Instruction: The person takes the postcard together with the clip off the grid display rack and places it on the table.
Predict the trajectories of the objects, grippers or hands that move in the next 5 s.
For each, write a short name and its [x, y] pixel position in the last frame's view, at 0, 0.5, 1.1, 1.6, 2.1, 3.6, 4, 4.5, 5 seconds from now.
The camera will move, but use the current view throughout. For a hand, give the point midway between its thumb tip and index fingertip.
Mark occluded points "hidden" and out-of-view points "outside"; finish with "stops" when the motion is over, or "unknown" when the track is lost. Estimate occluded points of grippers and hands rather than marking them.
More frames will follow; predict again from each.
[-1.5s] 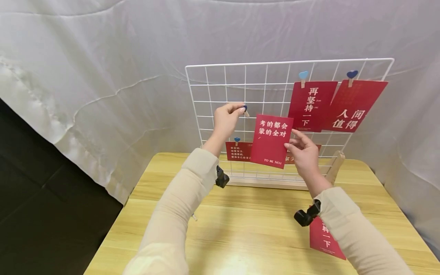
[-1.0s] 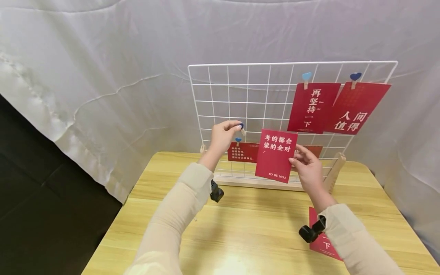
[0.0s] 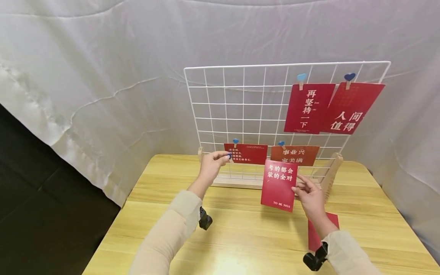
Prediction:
red postcard reading 考的都会 蒙的全对: [279, 186] [281, 196] [282, 207] [285, 213] [285, 217] [289, 224] stops
dark blue heart clip: [230, 158] [222, 171] [212, 183] [203, 195] [193, 204] [182, 219] stops
left hand: [231, 154] [223, 169] [213, 181] [204, 193] [194, 202] [182, 217] [183, 217] [181, 215] [184, 208]
right hand: [295, 180] [298, 190] [297, 200] [299, 206] [300, 211] [304, 217] [304, 217] [305, 218] [302, 209]

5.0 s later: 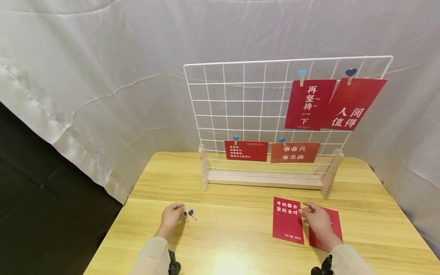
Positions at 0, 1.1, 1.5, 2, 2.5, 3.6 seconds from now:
left hand: [185, 206] [211, 177] [221, 164] [236, 146] [247, 128] [286, 90]
right hand: [303, 205] [304, 184] [305, 174] [305, 158] [310, 147] [326, 116]

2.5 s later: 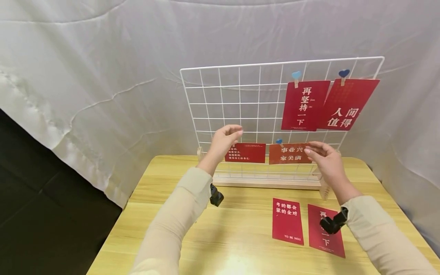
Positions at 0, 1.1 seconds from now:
left hand: [244, 130] [280, 91]
right hand: [307, 147] [322, 117]

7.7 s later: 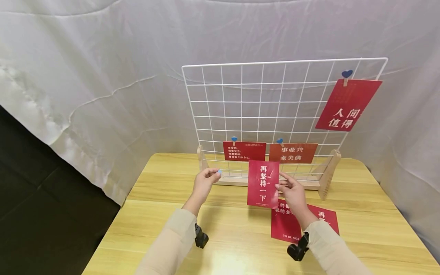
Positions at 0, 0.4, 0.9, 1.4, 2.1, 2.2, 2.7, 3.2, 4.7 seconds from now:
red postcard reading 再坚持一下: [263, 184] [261, 192] [258, 201] [256, 207] [254, 213] stops
light blue heart clip: [220, 173] [213, 185] [207, 199] [201, 211] [195, 225] [194, 226] stops
left hand: [221, 171] [214, 184] [208, 198] [203, 210] [195, 224] [194, 224] [191, 227] [191, 226] [207, 199]
right hand: [279, 178] [275, 185] [271, 193] [269, 199] [268, 206] [268, 207] [268, 207] [270, 208] [275, 198]

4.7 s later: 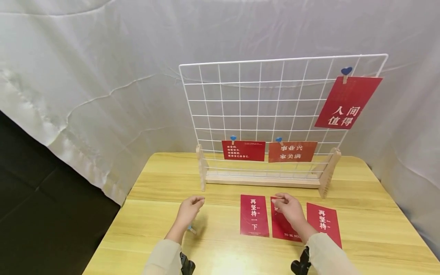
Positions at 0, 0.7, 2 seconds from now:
left hand: [206, 199] [226, 176] [284, 133]
right hand: [275, 197] [293, 183] [329, 146]

